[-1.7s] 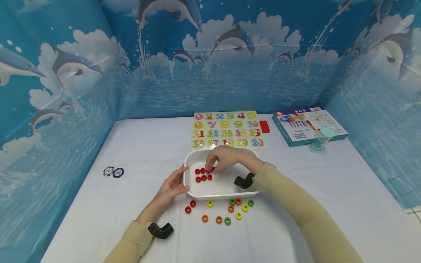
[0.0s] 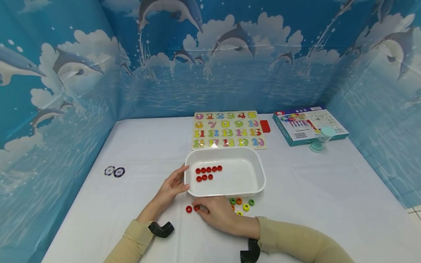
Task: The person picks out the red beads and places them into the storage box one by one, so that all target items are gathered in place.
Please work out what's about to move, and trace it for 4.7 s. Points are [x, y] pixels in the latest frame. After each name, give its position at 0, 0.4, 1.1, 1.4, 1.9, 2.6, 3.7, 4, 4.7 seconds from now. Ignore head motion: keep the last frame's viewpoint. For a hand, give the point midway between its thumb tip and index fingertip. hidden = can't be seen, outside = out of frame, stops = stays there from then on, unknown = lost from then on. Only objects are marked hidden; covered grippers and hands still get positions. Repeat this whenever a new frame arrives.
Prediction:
red bead: [197, 208] [205, 207] [214, 170] [215, 177] stops
red bead: [189, 209] [189, 209] [189, 209] [189, 209] [189, 209] [189, 209] [191, 212] [204, 220] [222, 165]
right hand: [200, 208] [210, 207] [217, 169] [220, 176] [221, 176] [206, 202] [195, 214] [208, 222] [228, 166]

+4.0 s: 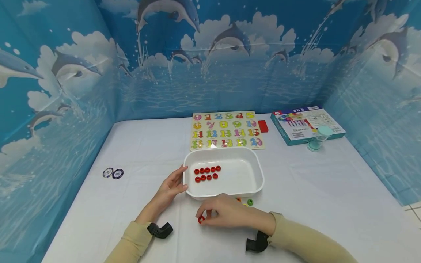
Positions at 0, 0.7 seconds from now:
red bead: [201, 219] [220, 164]
right hand: [205, 220] [226, 165]

